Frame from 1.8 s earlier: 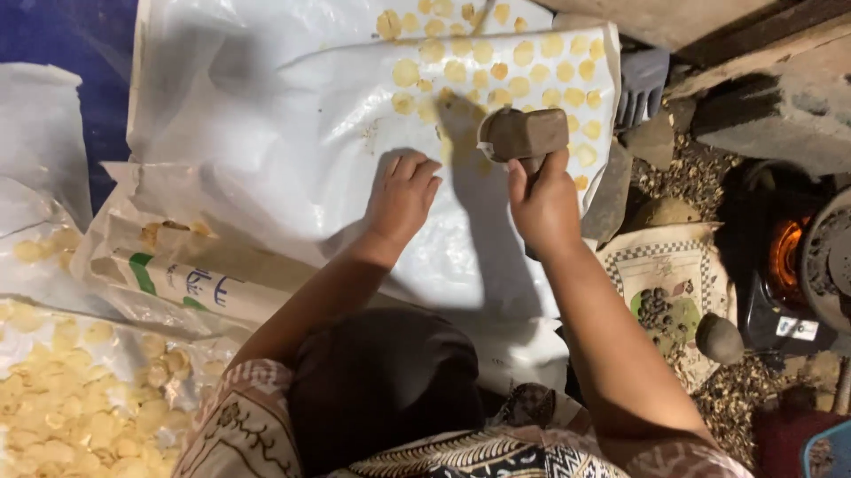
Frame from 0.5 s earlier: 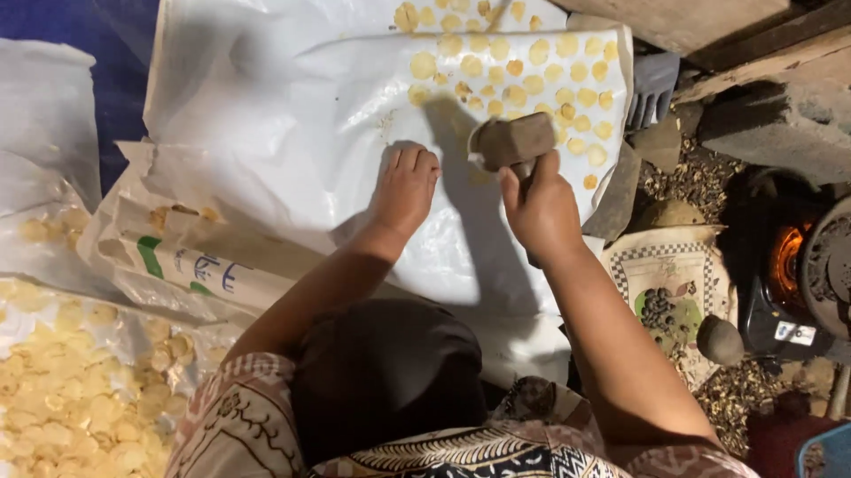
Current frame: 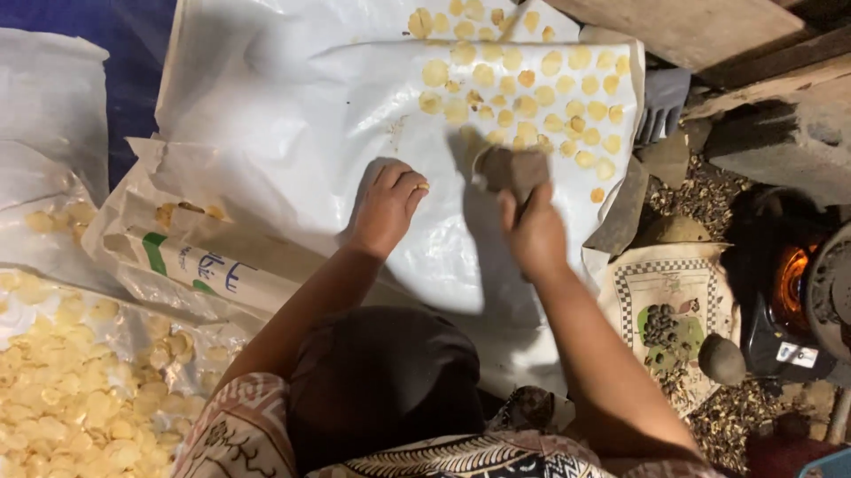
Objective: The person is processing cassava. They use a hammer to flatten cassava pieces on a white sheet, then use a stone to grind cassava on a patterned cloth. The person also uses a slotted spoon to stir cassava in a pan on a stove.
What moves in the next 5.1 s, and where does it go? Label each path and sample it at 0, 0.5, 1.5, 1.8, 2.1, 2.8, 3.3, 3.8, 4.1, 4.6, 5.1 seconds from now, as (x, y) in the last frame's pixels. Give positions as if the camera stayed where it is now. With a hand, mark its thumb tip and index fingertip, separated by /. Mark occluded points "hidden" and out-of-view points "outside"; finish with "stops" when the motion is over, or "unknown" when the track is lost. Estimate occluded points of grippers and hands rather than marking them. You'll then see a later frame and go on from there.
metal hammer: (515, 174) (522, 168) (481, 171) (488, 149) (487, 134) (474, 108) (466, 127) (484, 152) (442, 157) (440, 131) (477, 102)
left hand: (431, 192)/(425, 183) (445, 181)/(436, 173) (399, 186)/(402, 175) (400, 182)/(406, 173) (423, 155)/(426, 131) (411, 180)/(412, 168) (406, 176)/(401, 170) (422, 179)/(413, 178) (396, 177)/(391, 179) (376, 211)/(375, 207) (409, 166)/(400, 129)
right hand: (502, 197)/(532, 193) (499, 197)/(512, 191) (473, 194)/(503, 192) (474, 181)/(505, 175) (477, 161)/(498, 164) (463, 143)/(494, 135) (455, 158)/(484, 152) (459, 185)/(485, 176) (440, 191)/(468, 178) (439, 167)/(469, 158) (457, 144)/(494, 136)

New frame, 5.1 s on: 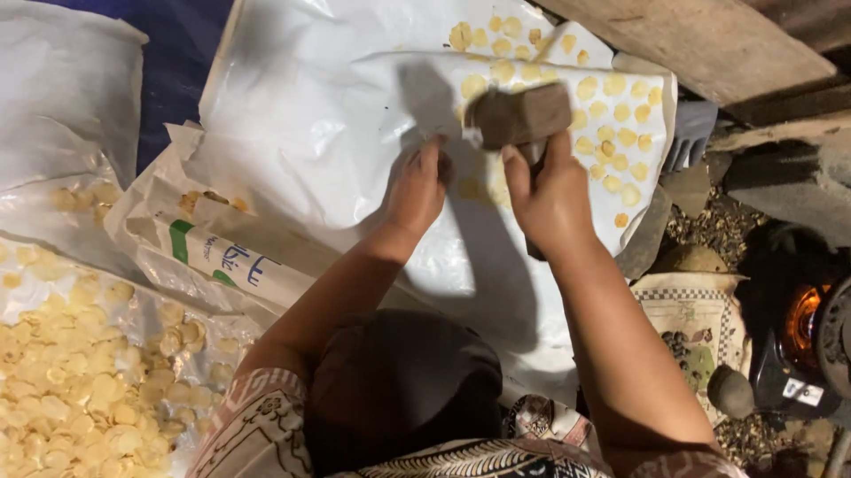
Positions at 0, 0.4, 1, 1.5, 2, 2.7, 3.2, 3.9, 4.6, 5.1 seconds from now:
metal hammer: (521, 121) (465, 143) (457, 137) (515, 240) (526, 251) stops
left hand: (440, 177)/(437, 140) (412, 187)/(416, 169) (409, 190)/(417, 180) (422, 176)/(404, 137) (420, 184)/(409, 142) (565, 417)/(610, 372) (576, 396)/(595, 350) (576, 391)/(593, 347) (570, 389)/(585, 347) (625, 361)/(638, 349)
right hand: (500, 161)/(536, 156) (466, 178)/(491, 173) (454, 164)/(482, 158) (506, 257)/(528, 257) (733, 344)/(743, 341) outside outside outside outside (783, 416)/(779, 425)

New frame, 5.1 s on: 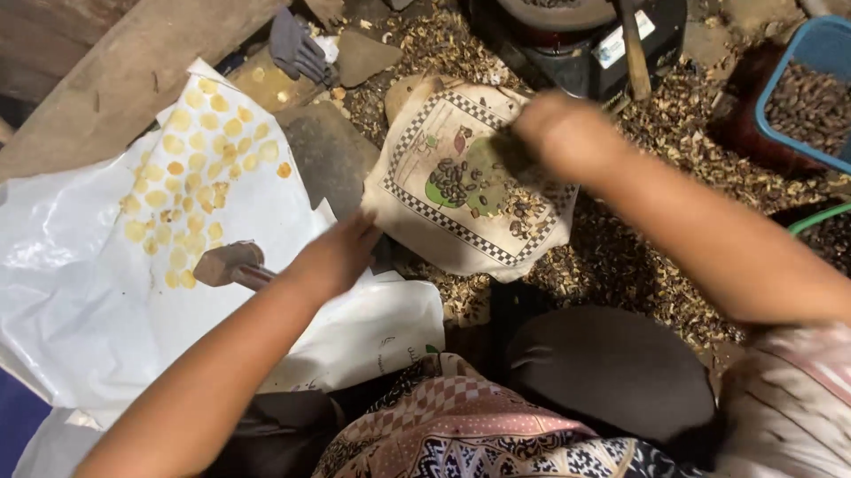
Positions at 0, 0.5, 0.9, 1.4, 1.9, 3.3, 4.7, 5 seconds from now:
round grey stone: (538, 140) (538, 140) (546, 132) (503, 181) (515, 181) (493, 173) (490, 158) (510, 164)
left hand: (370, 255)/(379, 232) (482, 198)/(490, 169) (490, 202)/(494, 182) (485, 188)/(482, 162) (485, 183)/(483, 170) (473, 175)/(474, 161) (465, 177)/(461, 162) (485, 175)/(480, 167)
right hand: (526, 132)/(544, 136) (525, 200)/(533, 191) (540, 147)/(543, 118) (503, 189)/(507, 157) (512, 192)/(523, 163) (488, 185)/(485, 157) (488, 171)/(490, 146) (504, 177)/(510, 147)

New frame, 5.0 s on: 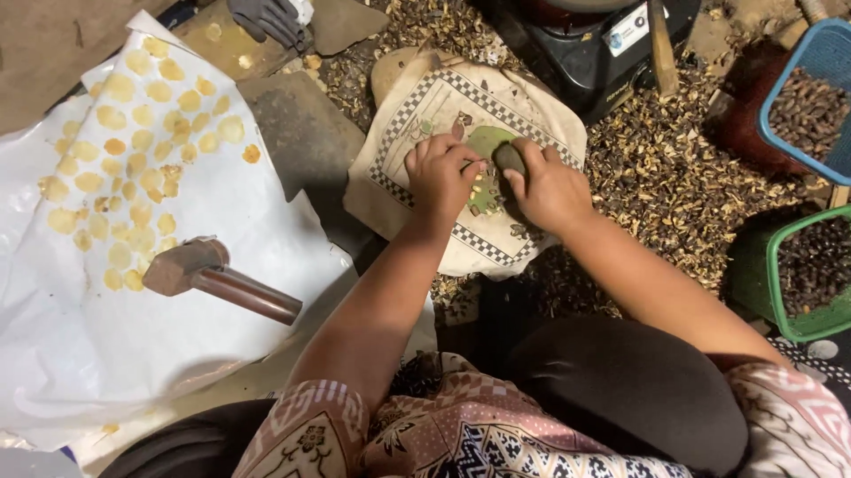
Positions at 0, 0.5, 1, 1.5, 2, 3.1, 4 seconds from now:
round grey stone: (511, 161) (498, 145) (495, 150) (481, 137) (458, 159) (470, 146) (497, 140)
left hand: (480, 170)/(477, 161) (462, 167)/(462, 149) (469, 165)/(464, 151) (454, 168)/(448, 154) (447, 167)/(438, 143) (454, 172)/(447, 154) (463, 166)/(463, 160)
right hand: (507, 176)/(513, 142) (496, 161)/(505, 131) (495, 167)/(493, 134) (485, 155)/(484, 117) (456, 173)/(457, 145) (472, 157)/(473, 122) (496, 159)/(497, 136)

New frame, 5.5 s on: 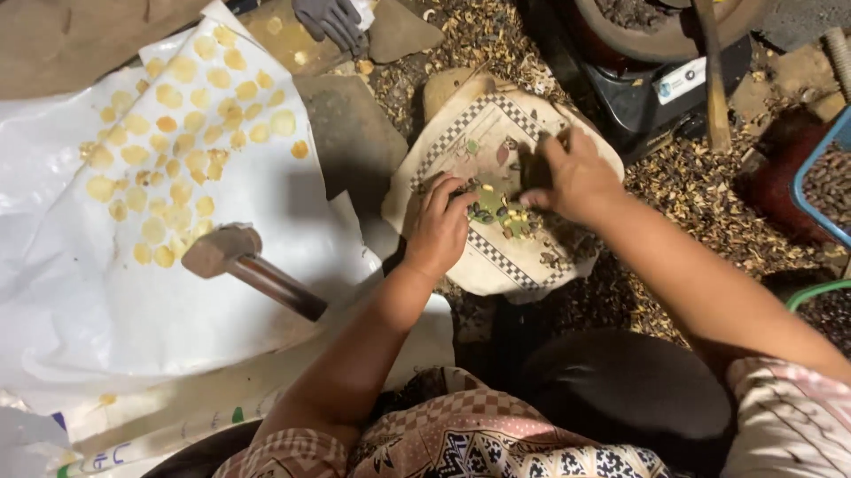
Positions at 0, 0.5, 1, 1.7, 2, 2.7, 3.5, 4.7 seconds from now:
round grey stone: (539, 167) (535, 157) (526, 156) (555, 181) (556, 189) stops
left hand: (464, 210)/(477, 196) (492, 256)/(480, 205) (493, 258)/(480, 206) (479, 242)/(477, 209) (487, 201)/(492, 192) (502, 210)/(498, 207) (480, 203)/(482, 203) (496, 227)/(503, 226)
right hand: (527, 193)/(540, 150) (533, 179)/(541, 147) (522, 161)/(533, 143) (542, 196)/(540, 168) (520, 222)/(523, 222) (507, 187)/(507, 177) (538, 241)/(537, 234) (526, 221)/(544, 224)

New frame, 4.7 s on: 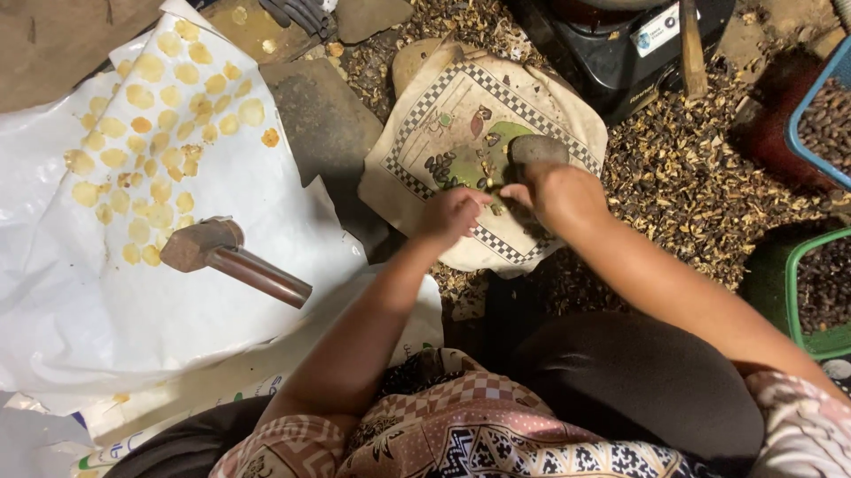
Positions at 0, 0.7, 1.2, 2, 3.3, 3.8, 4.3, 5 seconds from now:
metal hammer: (226, 258) (226, 258) (226, 258) (229, 146) (225, 128) (196, 131) (166, 113) (176, 166)
left hand: (478, 201)/(485, 200) (442, 183)/(455, 176) (15, 209)/(31, 168) (219, 156)/(216, 155) (191, 184)/(186, 188) (187, 183)/(185, 187) (164, 222)/(160, 215) (145, 212)/(122, 185)
right hand: (506, 192)/(526, 195) (467, 210)/(458, 198) (315, 241)/(302, 227) (218, 186)/(257, 165) (216, 153)/(251, 137) (195, 162)/(216, 146) (170, 156)/(201, 129) (173, 192)/(213, 180)

